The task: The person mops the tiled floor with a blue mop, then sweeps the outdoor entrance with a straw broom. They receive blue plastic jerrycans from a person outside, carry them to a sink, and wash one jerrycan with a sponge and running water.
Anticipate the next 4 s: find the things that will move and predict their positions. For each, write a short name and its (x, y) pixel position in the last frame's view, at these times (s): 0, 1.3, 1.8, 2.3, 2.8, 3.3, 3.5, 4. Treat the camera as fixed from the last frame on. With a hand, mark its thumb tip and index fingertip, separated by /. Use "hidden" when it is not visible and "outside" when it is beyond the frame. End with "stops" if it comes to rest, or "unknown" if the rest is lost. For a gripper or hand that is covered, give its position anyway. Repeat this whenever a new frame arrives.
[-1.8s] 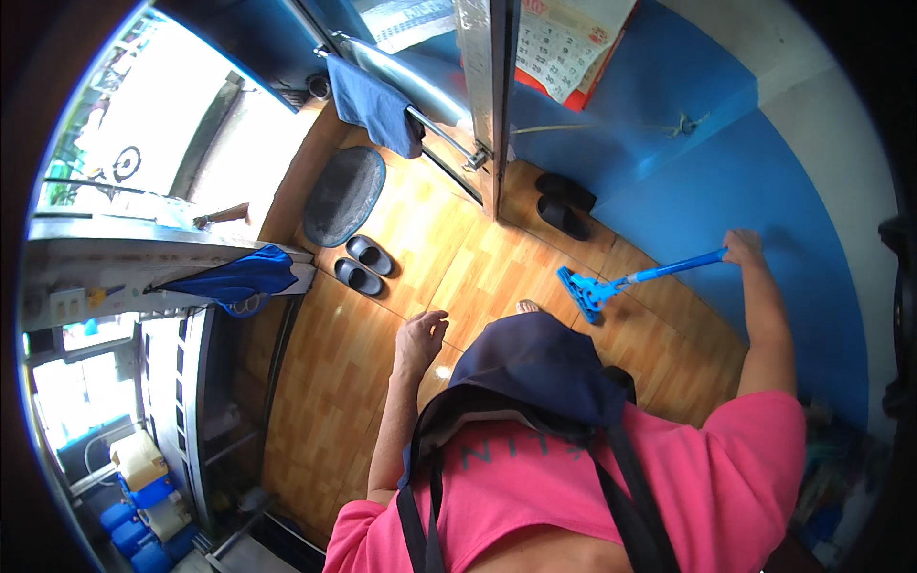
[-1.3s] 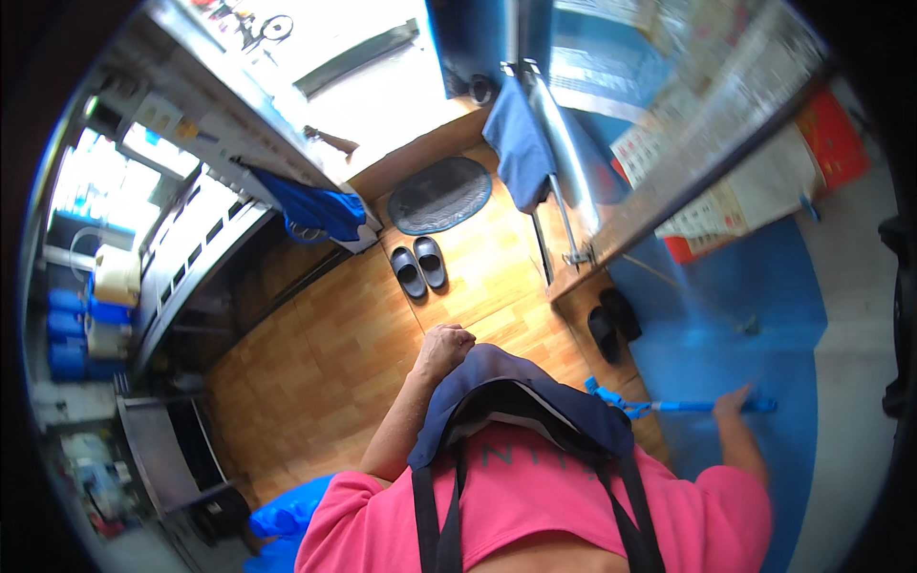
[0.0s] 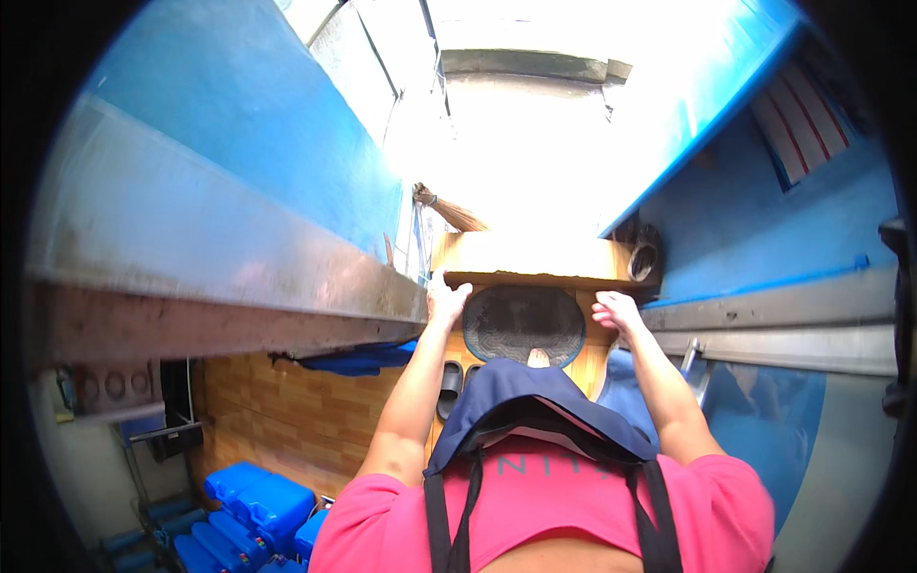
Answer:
straw broom: (449, 211) (490, 129) (486, 104) (549, 123) (532, 105) (469, 106) (451, 94) (517, 129)
left hand: (469, 289)/(444, 269) (450, 108)/(436, 100) (489, 98)/(475, 79) (431, 99)/(412, 73) stops
right hand: (599, 296)/(598, 296) (462, 127)/(462, 132) (482, 119)/(484, 118) (527, 134)/(536, 138) (526, 124)/(537, 122) (466, 117)/(477, 114) (460, 103)/(467, 101) (502, 150)/(514, 146)

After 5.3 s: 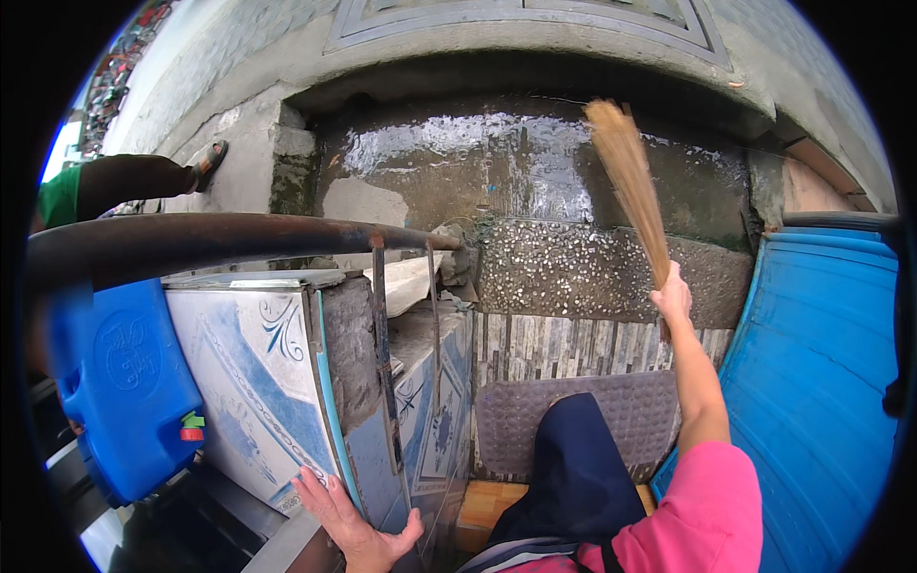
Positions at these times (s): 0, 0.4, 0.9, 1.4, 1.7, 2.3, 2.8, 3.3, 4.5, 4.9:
straw broom: (639, 208) (549, 196) (497, 225) (622, 246) (544, 233) (488, 187) (567, 327) outside outside (644, 568)
right hand: (659, 293)/(672, 266) (535, 254)/(555, 237) (535, 287)/(545, 263) (587, 298)/(611, 288) (549, 304)/(568, 284) (495, 247)/(518, 218) (581, 394)/(600, 367) outside outside outside

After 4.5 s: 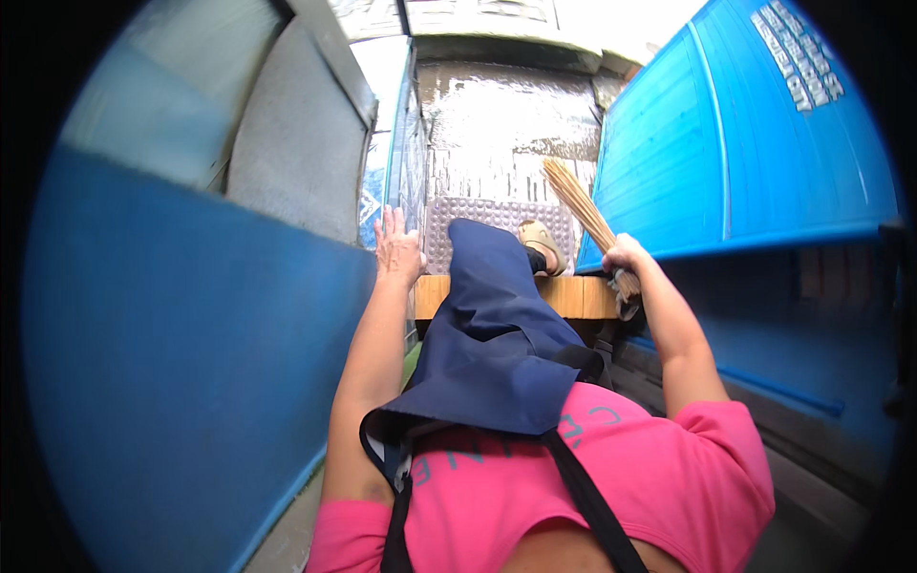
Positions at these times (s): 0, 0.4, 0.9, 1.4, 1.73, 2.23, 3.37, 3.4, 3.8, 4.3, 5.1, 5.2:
straw broom: (592, 223) (579, 220) (580, 304) (597, 303) (607, 302) (622, 297) (584, 223) (579, 224) (542, 231) (597, 229) (673, 261) (675, 276)
blue metal gate: (724, 143) (724, 143) (706, 147) (713, 134) (612, 37) outside (498, 34) stops
camouflage clog: hidden hidden hidden hidden hidden (615, 243) (615, 243) (615, 243) (610, 239) (602, 263) (619, 301) (619, 301)
left hand: (415, 254)/(412, 241) (448, 235)/(443, 233) (809, 214)/(842, 213) (819, 220)/(843, 204) (733, 104)/(770, 64) outside (553, 253)/(553, 233) (547, 251)/(545, 230) (522, 258)/(517, 234) (567, 248)/(562, 225) (637, 293)/(648, 266) (654, 313)/(671, 280)
right hand: (606, 267)/(613, 259) (581, 262)/(588, 254) (584, 333)/(586, 327) (594, 335)/(597, 327) (609, 345)/(615, 321) (616, 347)/(625, 332) (577, 247)/(579, 254) (578, 250)/(587, 251) (589, 232)/(590, 235) (572, 277)/(577, 270) (603, 310)/(625, 280) (623, 298)/(654, 279)

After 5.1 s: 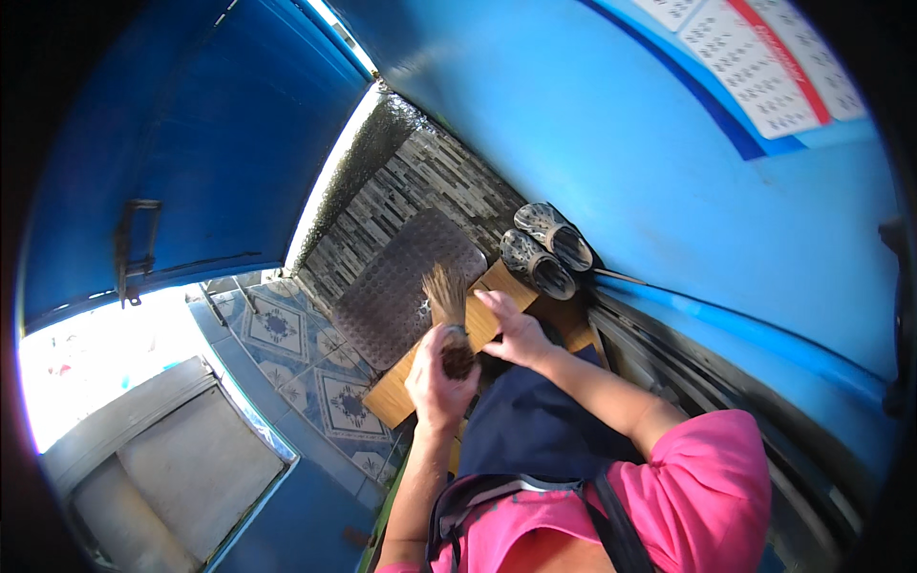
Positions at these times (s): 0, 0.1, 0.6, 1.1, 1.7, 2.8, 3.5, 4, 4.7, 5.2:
straw broom: (450, 315) (474, 329) (606, 310) (605, 271) stops
metal-framed glass door: hidden hidden (778, 519) (778, 519) (778, 519) (778, 519) outside (735, 556) outside outside
yellowish cord: hidden hidden hidden hidden hidden hidden (742, 478) (734, 477) (696, 508) (635, 523)
left hand: (470, 357)/(444, 329) (508, 366)/(482, 324) (454, 424)/(415, 382) (462, 489)/(432, 478) (538, 517)/(520, 516) (504, 550)/(494, 541) unknown
right hand: (492, 345)/(484, 298) (476, 353)/(489, 300) (635, 271)/(639, 268) (639, 229)/(648, 229) (575, 293)/(580, 282) (634, 504)/(642, 502) (727, 485)/(732, 480) (772, 488)/(771, 486) (712, 506)/(717, 500) (655, 546)/(655, 540)

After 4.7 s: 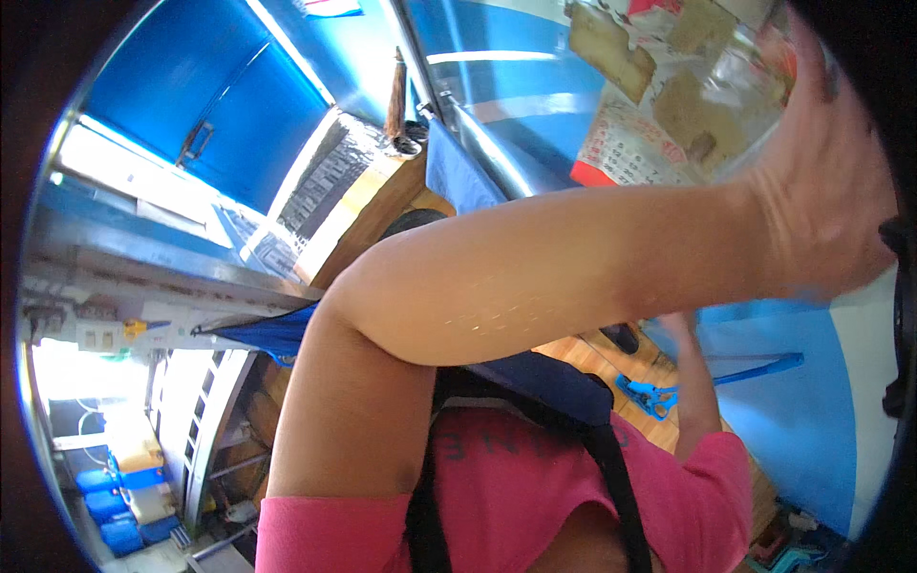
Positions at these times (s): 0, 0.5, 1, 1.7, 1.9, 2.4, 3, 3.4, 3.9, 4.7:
metal-framed glass door: (587, 129) (381, 153) (315, 180) (264, 207) (250, 213) stops
yellowish cord: (642, 327) (539, 333) (416, 324) (338, 279) (343, 265) (333, 300) (333, 300) hidden hidden hidden
right hand: (656, 304)/(662, 302) (581, 357)/(582, 354) (441, 345)/(445, 343) (352, 303)/(342, 288) (360, 293)/(341, 264) (604, 356)/(607, 353) (568, 398)/(571, 391) (626, 366)/(630, 361) (619, 407)/(626, 402) (641, 447)/(640, 451)

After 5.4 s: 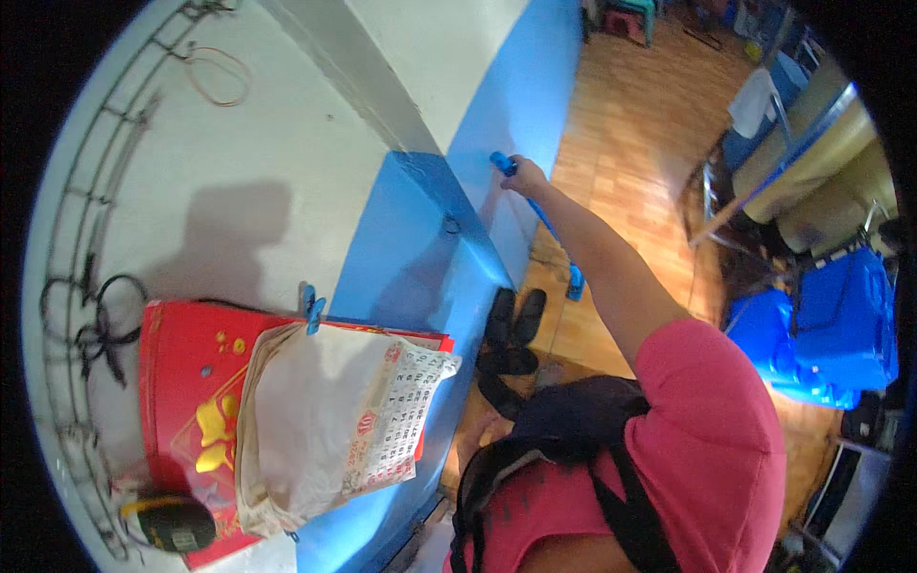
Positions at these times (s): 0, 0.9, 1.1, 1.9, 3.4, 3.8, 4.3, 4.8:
blue mop: (542, 218) (526, 256) (526, 254) (486, 307) hidden hidden hidden hidden
left hand: (504, 436)/(497, 421) (513, 226)/(497, 228) (495, 224)/(487, 233) (446, 282)/(432, 280) (785, 484)/(789, 481) (773, 545)/(775, 546) outside (794, 541)/(799, 540)
right hand: (500, 191)/(507, 165) (536, 292)/(534, 272) (658, 397)/(667, 393) (650, 491)/(653, 488) (696, 564)/(692, 562) outside outside outside

